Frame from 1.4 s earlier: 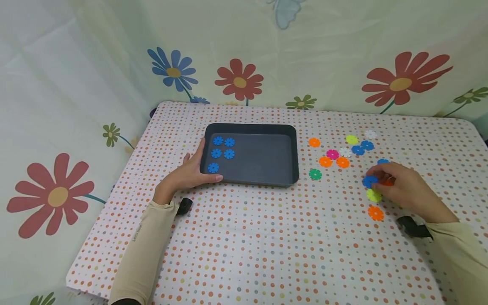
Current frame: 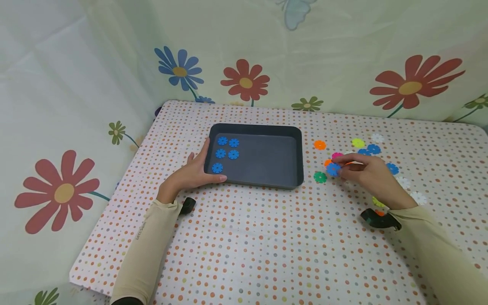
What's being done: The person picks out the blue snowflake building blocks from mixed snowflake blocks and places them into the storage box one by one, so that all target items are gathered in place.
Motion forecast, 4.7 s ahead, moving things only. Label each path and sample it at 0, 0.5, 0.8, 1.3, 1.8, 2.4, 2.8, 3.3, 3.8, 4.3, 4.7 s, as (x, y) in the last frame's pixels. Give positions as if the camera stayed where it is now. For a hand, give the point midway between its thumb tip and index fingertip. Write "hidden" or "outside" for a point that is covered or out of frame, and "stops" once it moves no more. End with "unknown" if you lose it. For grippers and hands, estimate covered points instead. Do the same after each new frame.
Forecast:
blue snowflake block: (333, 169) (313, 164) (297, 161) (276, 158) (255, 159) (237, 157) (235, 156) (234, 160) (233, 165) stops
right hand: (344, 166) (325, 161) (309, 158) (288, 155) (267, 156) (249, 153) (247, 152) (245, 155) (244, 160) stops

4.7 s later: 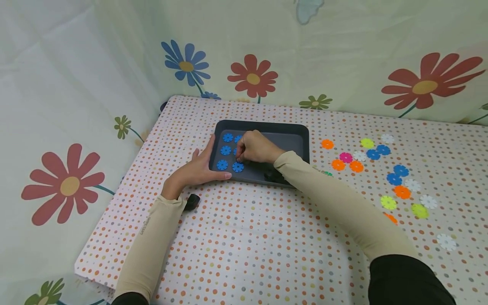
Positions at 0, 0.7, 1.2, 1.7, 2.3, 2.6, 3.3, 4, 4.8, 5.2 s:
right hand: (249, 160) (252, 155) (272, 141) (302, 134) (340, 137) (350, 141) (391, 151) (417, 164) (422, 168) (426, 163)

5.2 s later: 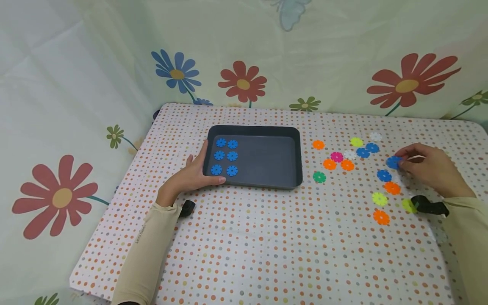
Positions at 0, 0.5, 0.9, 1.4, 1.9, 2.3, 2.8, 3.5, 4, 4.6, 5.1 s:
blue snowflake block: (394, 162) (389, 159) (377, 157) (359, 154) (343, 149) (328, 143) (303, 137) (273, 135) (260, 134) (247, 138) (247, 142)
right hand: (413, 159) (407, 155) (392, 151) (372, 148) (356, 144) (341, 138) (316, 132) (286, 132) (273, 131) (260, 135) (261, 139)

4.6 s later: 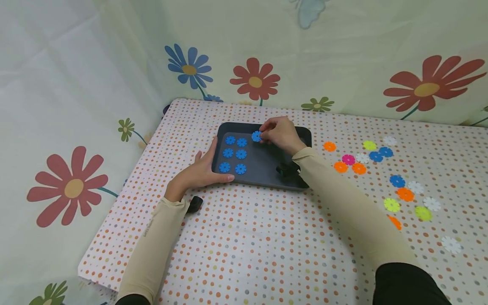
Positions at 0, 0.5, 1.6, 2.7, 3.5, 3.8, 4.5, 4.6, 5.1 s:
right hand: (270, 134) (271, 138) (273, 140) (283, 132) (320, 136) (338, 137) (369, 147) (373, 151) (398, 165)

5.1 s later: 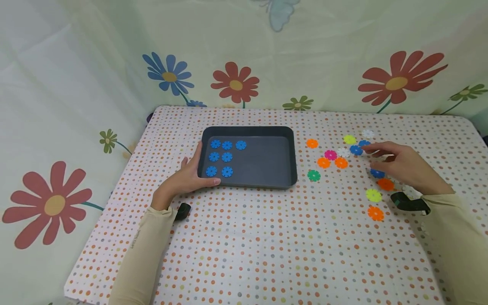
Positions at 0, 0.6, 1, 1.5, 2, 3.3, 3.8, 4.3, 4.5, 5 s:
blue snowflake block: (377, 172) (377, 171) (377, 171) (371, 169) (360, 163) (308, 151) (287, 143) (268, 140) (261, 139) (250, 143)
right hand: (376, 157) (388, 171) (386, 170) (384, 165) (371, 157) (321, 145) (301, 139) (282, 136) (275, 135) (263, 137)

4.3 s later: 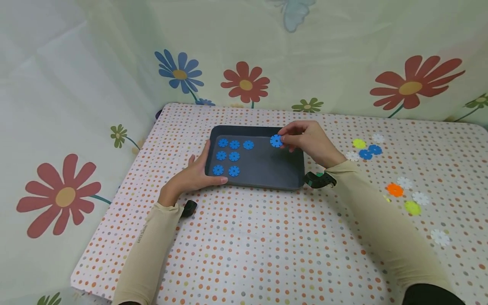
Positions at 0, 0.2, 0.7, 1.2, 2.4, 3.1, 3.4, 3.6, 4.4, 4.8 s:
blue snowflake block: (276, 141) (269, 139) (257, 143) (250, 150) (249, 156) stops
right hand: (291, 137) (283, 135) (271, 138) (264, 146) (262, 152) (263, 152) (266, 150) (270, 146) (299, 139) (324, 137)

